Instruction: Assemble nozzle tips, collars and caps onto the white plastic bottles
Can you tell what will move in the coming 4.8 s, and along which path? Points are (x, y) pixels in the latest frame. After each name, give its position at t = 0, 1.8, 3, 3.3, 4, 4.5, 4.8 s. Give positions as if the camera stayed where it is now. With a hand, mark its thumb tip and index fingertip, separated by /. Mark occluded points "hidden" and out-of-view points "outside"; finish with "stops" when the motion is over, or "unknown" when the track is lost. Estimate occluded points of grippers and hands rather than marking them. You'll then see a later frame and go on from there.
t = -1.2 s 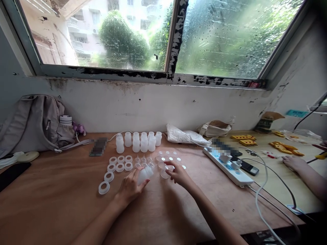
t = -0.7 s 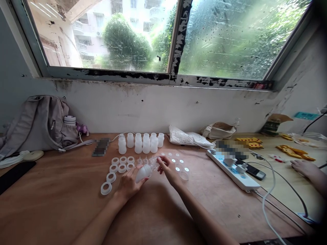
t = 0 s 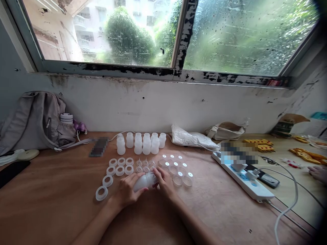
white plastic bottle with collar and nozzle: (144, 182) (141, 176) (129, 145) stops
clear bottle cap: (155, 178) (151, 172) (129, 136) stops
white plastic collar ring: (129, 169) (129, 169) (129, 169) (129, 169) (132, 169) (142, 180) (142, 181)
left hand: (146, 188)/(146, 174) (143, 183)/(140, 167) (122, 166)/(124, 163) (124, 171)/(127, 167) (132, 173)/(133, 170) (144, 185)/(146, 173) (143, 185)/(146, 173)
right hand: (154, 170)/(154, 176) (154, 167)/(153, 167) (125, 136)/(129, 134) (132, 137)/(134, 134) (150, 179)/(149, 176) (151, 180)/(146, 175) (152, 185)/(147, 174)

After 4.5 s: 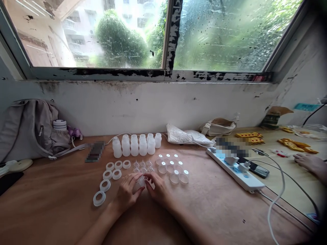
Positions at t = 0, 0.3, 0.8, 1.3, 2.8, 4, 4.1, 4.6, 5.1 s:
white plastic collar ring: (139, 182) (139, 182) (144, 181) (140, 182) (142, 186) (136, 183) (137, 183) (139, 180) (145, 176)
left hand: (141, 187)/(143, 174) (140, 187)/(143, 174) (141, 187)/(142, 175) (139, 184)/(141, 179) (140, 183)/(142, 182) (134, 179)/(139, 172) (134, 177)/(138, 172) (142, 186)/(140, 176) (140, 177)/(140, 172)
right hand: (148, 181)/(143, 176) (149, 185)/(143, 175) (145, 177)/(144, 178) (143, 182)/(142, 179) (144, 182)/(145, 185) (144, 179)/(144, 181) (145, 177)/(145, 180) (146, 178)/(145, 179) (153, 172)/(152, 176)

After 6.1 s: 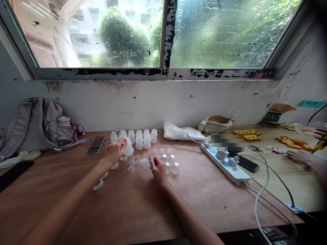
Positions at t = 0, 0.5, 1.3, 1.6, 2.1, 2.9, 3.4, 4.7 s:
white plastic bottle: (128, 148) (120, 169) (132, 165) (135, 169) (134, 171) (136, 173) (135, 173) (134, 189)
white plastic collar ring: (145, 163) (144, 164) (144, 161) (143, 164) (142, 165) (143, 168) (143, 168) (143, 173)
clear silicone nozzle tip: (148, 162) (147, 163) (148, 160) (146, 162) (145, 163) (146, 166) (146, 167) (146, 169)
left hand: (126, 144)/(127, 142) (119, 164)/(120, 161) (134, 171)/(132, 158) (134, 174)/(135, 162) (135, 176)/(136, 163) (136, 178)/(137, 166) (135, 179)/(137, 166) (137, 175)/(145, 186)
right hand: (150, 158)/(153, 165) (149, 159)/(152, 166) (152, 158)/(151, 159) (148, 160)/(147, 161) (147, 161)/(146, 162) (147, 161)/(153, 169) (147, 161)/(152, 169) (142, 171)/(137, 165)

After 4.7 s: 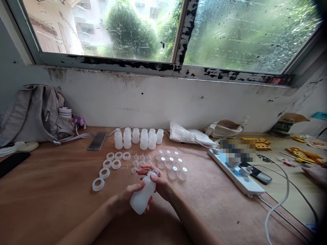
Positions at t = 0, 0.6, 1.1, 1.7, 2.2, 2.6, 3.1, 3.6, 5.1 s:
white plastic bottle: (142, 197) (148, 188) (144, 178) (145, 178) (145, 180) (146, 181) (145, 182) (146, 183) (144, 188)
white plastic collar ring: (151, 179) (154, 176) (150, 173) (152, 172) (153, 176) (155, 177) (154, 180) (155, 182) (154, 187)
clear silicone nozzle tip: (154, 174) (157, 175) (156, 172) (155, 169) (157, 174) (159, 175) (158, 178) (160, 182) (159, 187)
clear bottle cap: (173, 174) (173, 174) (173, 174) (172, 174) (169, 168) (161, 176) (159, 179) (161, 182) (160, 187)
left hand: (144, 180)/(152, 193) (153, 196)/(151, 186) (147, 185)/(144, 170) (145, 184)/(145, 169) (146, 186)/(146, 171) (145, 189)/(147, 173) (144, 190)/(147, 173) (144, 191)/(148, 174) (142, 194)/(150, 178)
right hand: (151, 176)/(144, 169) (146, 177)/(147, 177) (146, 174)/(145, 167) (176, 173)/(171, 167) (175, 167)/(172, 164) (165, 173)/(163, 171) (164, 178)/(162, 175) (163, 182)/(160, 173) (153, 171)/(146, 175)

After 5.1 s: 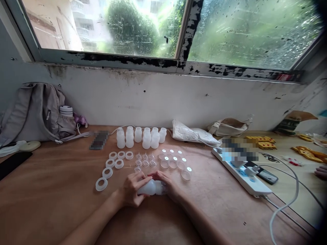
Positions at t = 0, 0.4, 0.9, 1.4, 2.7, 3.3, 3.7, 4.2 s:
white plastic bottle: (148, 188) (149, 188) (159, 181) (157, 177) (141, 144) (139, 141) stops
white plastic collar ring: (158, 187) (159, 187) (168, 176) (165, 171) (141, 134) stops
clear silicone nozzle tip: (163, 187) (164, 187) (172, 174) (169, 168) hidden hidden hidden hidden
clear bottle cap: (165, 187) (165, 187) (173, 174) (170, 169) (141, 131) stops
left hand: (146, 194)/(154, 178) (149, 196)/(153, 179) (154, 187)/(156, 173) (153, 183)/(154, 174) (146, 134)/(142, 129) (143, 132)/(140, 129) (143, 132)/(140, 126) (128, 166)/(130, 159)
right hand: (158, 171)/(150, 175) (159, 170)/(150, 172) (173, 161)/(162, 159) (172, 162)/(165, 160) (168, 167)/(164, 165) (167, 167)/(162, 165) (164, 169)/(160, 167) (160, 171)/(157, 167)

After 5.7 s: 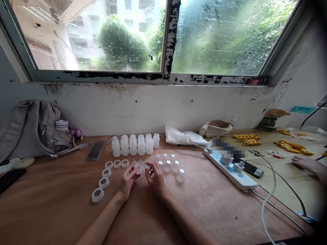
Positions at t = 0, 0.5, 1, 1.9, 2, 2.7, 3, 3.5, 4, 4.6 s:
white plastic collar ring: (137, 169) (140, 170) (141, 172) (139, 172) (139, 174) (139, 173) (140, 173) (141, 174) (140, 175) (139, 172)
clear silicone nozzle tip: (144, 166) (141, 169) (143, 171) (140, 172) (140, 173) (140, 172) (140, 172) (141, 173) (141, 174) (140, 171)
left hand: (136, 169)/(138, 164) (138, 169)/(139, 165) (138, 170)/(140, 169) (141, 176)/(139, 171) (140, 177)/(139, 172) (140, 173)/(142, 171) (140, 172)/(141, 176) (139, 172)/(140, 176) (140, 173)/(140, 177) (139, 172)/(140, 174)
right hand: (148, 170)/(145, 163) (147, 171)/(146, 162) (144, 169)/(144, 169) (142, 174)/(142, 171) (142, 175)/(143, 173) (142, 171)/(142, 173) (142, 171)/(144, 176) (142, 172)/(145, 177) (143, 173)/(145, 177) (141, 171)/(141, 173)

